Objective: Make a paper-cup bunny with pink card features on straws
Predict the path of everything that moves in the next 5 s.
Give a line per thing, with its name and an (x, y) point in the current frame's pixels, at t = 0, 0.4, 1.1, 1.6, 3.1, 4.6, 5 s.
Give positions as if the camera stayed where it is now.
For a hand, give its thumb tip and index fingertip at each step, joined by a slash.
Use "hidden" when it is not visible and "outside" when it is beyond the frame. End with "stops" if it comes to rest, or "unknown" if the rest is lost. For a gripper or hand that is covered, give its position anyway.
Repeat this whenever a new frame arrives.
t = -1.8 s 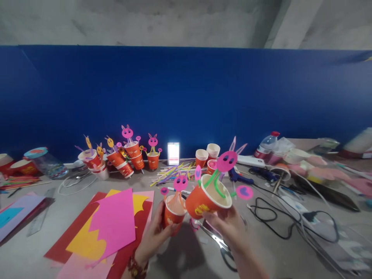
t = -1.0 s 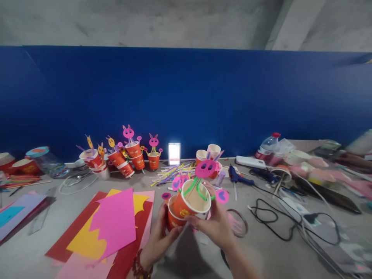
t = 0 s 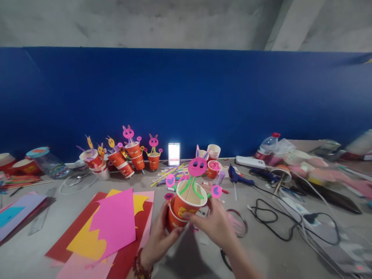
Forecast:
paper-cup bunny with green straws: (188, 201) (184, 202) (189, 199) (187, 201) (140, 176) (120, 159) (119, 160)
paper-cup bunny with orange straws: (176, 221) (176, 223) (176, 222) (176, 222) (141, 194) (125, 172) (124, 173)
right hand: (186, 211)/(192, 188) (187, 215)/(197, 178) (187, 202)/(194, 179) (186, 204)/(194, 182) (191, 216)/(195, 195) (190, 232)/(188, 224) (190, 232)/(187, 224)

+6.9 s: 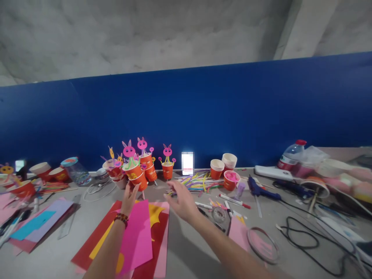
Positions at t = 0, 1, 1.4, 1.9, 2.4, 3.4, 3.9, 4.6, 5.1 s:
stack of cups topped by a pink bunny: (148, 167) (146, 162) stops
left hand: (138, 184)/(136, 178) (140, 185)/(139, 178) (138, 183)/(137, 176) (141, 181)/(140, 176) (142, 182)/(140, 176) (143, 180)/(134, 171) (145, 180)/(136, 172) (144, 179)/(133, 170) (144, 179)/(133, 170)

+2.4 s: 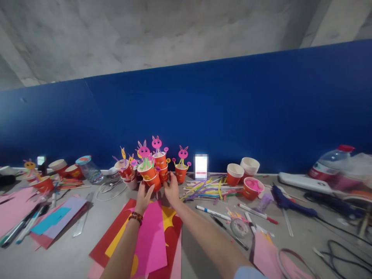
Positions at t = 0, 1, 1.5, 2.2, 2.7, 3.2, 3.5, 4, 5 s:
paper-cup bunny with green straws: (146, 171) (147, 168) (149, 170) (147, 169) (148, 169) (151, 169) (168, 166) (172, 163) (172, 161)
paper-cup bunny with orange straws: (152, 184) (151, 181) (153, 183) (152, 183) (152, 182) (154, 183) (168, 179) (173, 176) (173, 175)
left hand: (153, 185)/(150, 178) (154, 182)/(145, 173) (156, 183)/(147, 173) (155, 181)/(144, 172) (155, 182)/(143, 171) (159, 183)/(147, 172) (172, 180)/(161, 170) (177, 177)/(165, 169) (175, 178)/(169, 172)
right hand: (164, 179)/(168, 171) (154, 190)/(155, 185) (156, 189)/(158, 185) (154, 192)/(156, 188) (154, 195)/(155, 189) (180, 175)/(183, 171) (182, 170)/(185, 167) unknown

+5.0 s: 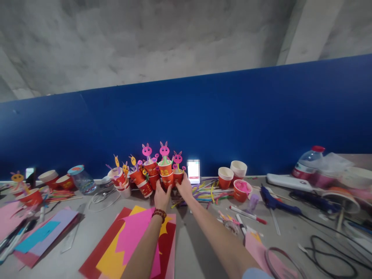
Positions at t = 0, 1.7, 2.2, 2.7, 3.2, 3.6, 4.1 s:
right hand: (176, 177)/(178, 173) (177, 178)/(180, 174) (180, 180)/(183, 175) (185, 185)/(186, 177) (251, 261)/(243, 253) outside outside

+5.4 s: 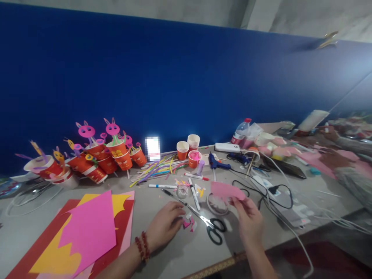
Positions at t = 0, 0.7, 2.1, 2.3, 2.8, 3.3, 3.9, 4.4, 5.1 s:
light pink card offcut: (227, 192) (240, 212) stops
small clear tape roll: (183, 191) (183, 191) (145, 202) stops
white marker with blue cap: (162, 186) (162, 186) (152, 182) (148, 186) stops
black pen: (173, 195) (173, 195) (173, 195) (177, 199) (159, 204) (163, 197) (167, 189) stops
black-handled scissors: (208, 222) (208, 222) (203, 220) (204, 221) (213, 219) (218, 230) stops
white marker with black cap: (194, 194) (194, 194) (194, 194) (194, 194) (194, 194) (201, 188) (199, 184) stops
small pink and yellow card scraps: (189, 187) (189, 187) (189, 187) (189, 187) (189, 187) (189, 187) (194, 196) (188, 203) (186, 209)
left hand: (181, 218)/(187, 214) (185, 191)/(185, 184) (148, 187)/(150, 185) (170, 196)/(173, 194) (162, 193)/(162, 196) (169, 197)/(172, 194) (182, 203)/(190, 195) (180, 196)/(187, 192) (180, 205)/(186, 205)
right hand: (235, 199)/(234, 196) (251, 230)/(240, 214) (203, 221)/(199, 216) (206, 222)/(200, 217) (211, 215)/(208, 210) (209, 196)/(203, 191) (209, 188)/(206, 188) (203, 194)/(197, 193) (195, 196)/(191, 201)

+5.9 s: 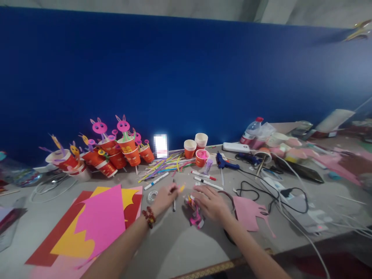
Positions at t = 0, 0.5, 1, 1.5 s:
black-handled scissors: (227, 232) (218, 216) (231, 218) (231, 218)
left hand: (178, 188)/(178, 194) (170, 185)/(171, 182) (188, 205)/(195, 199) (187, 192)/(195, 184)
right hand: (199, 199)/(192, 196) (222, 217)/(217, 211) (207, 210)/(201, 201) (199, 196)/(194, 189)

